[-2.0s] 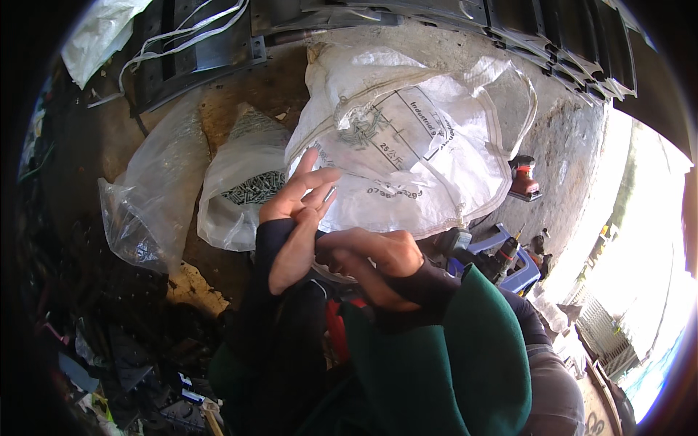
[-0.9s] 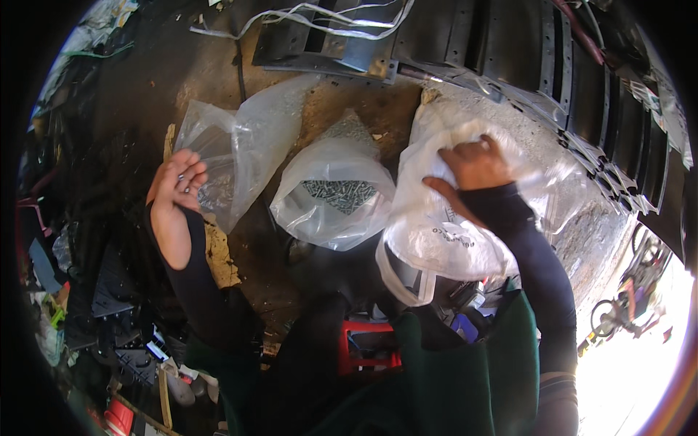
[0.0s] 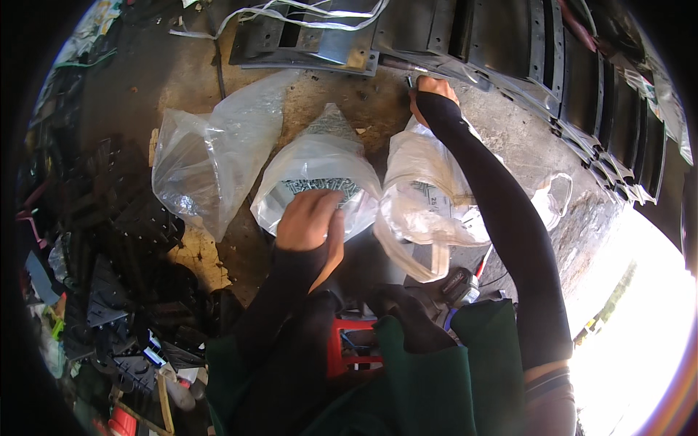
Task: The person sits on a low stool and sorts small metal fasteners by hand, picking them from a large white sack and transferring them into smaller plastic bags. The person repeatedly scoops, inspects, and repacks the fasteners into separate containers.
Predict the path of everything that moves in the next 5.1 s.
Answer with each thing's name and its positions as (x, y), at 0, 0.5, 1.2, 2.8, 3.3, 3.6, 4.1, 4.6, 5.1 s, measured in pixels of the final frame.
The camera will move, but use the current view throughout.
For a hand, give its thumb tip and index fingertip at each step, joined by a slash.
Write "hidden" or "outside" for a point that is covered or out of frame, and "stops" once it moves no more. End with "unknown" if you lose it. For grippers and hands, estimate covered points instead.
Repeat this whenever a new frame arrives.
large white woven sack: (434, 191) (444, 189) (449, 184) (469, 194) (473, 187) (471, 188) (464, 193) stops
handful of metal screws: hidden hidden hidden hidden hidden (321, 195) (308, 202) (333, 226) (391, 230)
left hand: (334, 216)/(336, 197) (338, 242)/(335, 228) (323, 251)/(329, 243) (332, 205)/(333, 188) (332, 199)/(336, 185) (308, 183)/(322, 184) (296, 185)/(308, 197) (341, 190)/(350, 219) (386, 197)/(429, 200)
right hand: (419, 95)/(422, 93) (423, 119)/(428, 116) (321, 199)/(315, 189) (474, 275)/(473, 275) (467, 276)/(475, 265) (477, 253)/(469, 250) (449, 288)/(450, 293) (453, 181)/(424, 206) (458, 226)/(419, 203)

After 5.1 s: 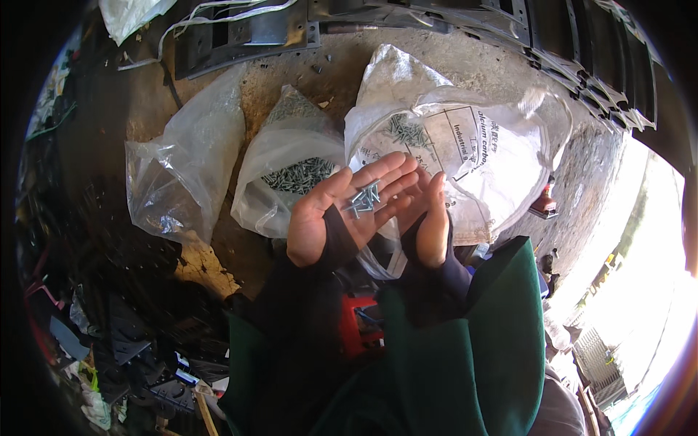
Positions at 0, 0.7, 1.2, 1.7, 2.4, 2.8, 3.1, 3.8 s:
handful of metal screws: hidden hidden (296, 186) (296, 193) (341, 194) (388, 193) hidden hidden
left hand: (348, 165)/(402, 158) (306, 186)/(302, 165) (291, 175)/(295, 164) (286, 168)/(302, 184) (307, 161)/(370, 154) (372, 165)/(404, 157) (349, 205)/(357, 195) (297, 179)/(304, 172)
right hand: (445, 180)/(398, 164) (417, 174)/(381, 168) (405, 174)/(374, 173) (406, 171)/(374, 172) (418, 168)/(376, 164) (429, 170)/(379, 166) (431, 166)/(378, 169) (422, 163)/(374, 168)

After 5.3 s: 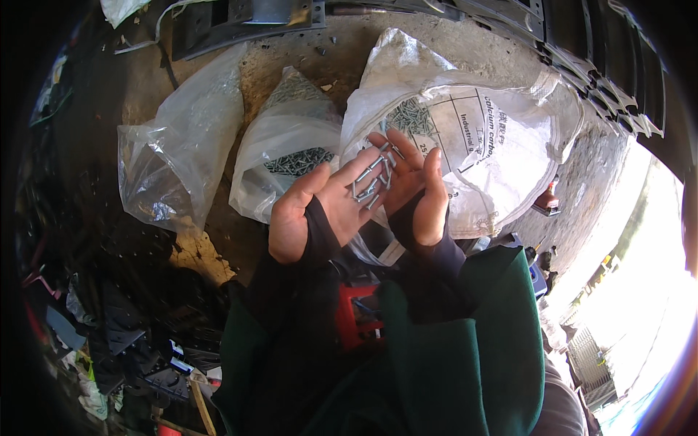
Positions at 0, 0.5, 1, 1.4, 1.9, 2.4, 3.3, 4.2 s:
handful of metal screws: hidden hidden hidden hidden hidden (293, 189) (333, 174) hidden
left hand: (318, 159)/(381, 157) (343, 146)/(389, 149) (332, 154)/(385, 145) (317, 166)/(316, 146) (302, 164)/(307, 153) (262, 172)/(297, 164) (263, 183)/(323, 161) (340, 196)/(339, 176)
right hand: (443, 150)/(389, 134) (458, 157)/(412, 138) (435, 156)/(408, 143) (433, 153)/(405, 143) (431, 150)/(397, 142) (418, 177)/(384, 142) (348, 133)/(319, 137) (444, 126)/(446, 107)

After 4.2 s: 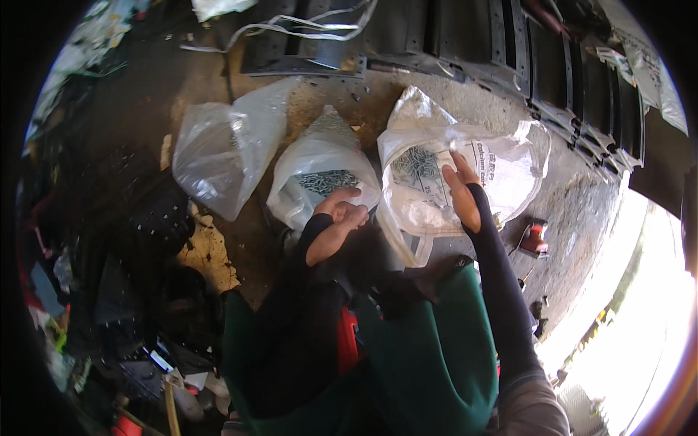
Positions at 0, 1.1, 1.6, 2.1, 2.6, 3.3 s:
left hand: (359, 214)/(358, 199) (306, 220)/(304, 230) (306, 218)/(302, 233) (310, 164)/(336, 160) (302, 169)/(333, 161) (416, 165)/(438, 163)
right hand: (446, 166)/(449, 153) (346, 164)/(328, 143) (330, 199)/(325, 189) (348, 186)/(324, 173) (384, 147)/(336, 171) (503, 167)/(468, 171)

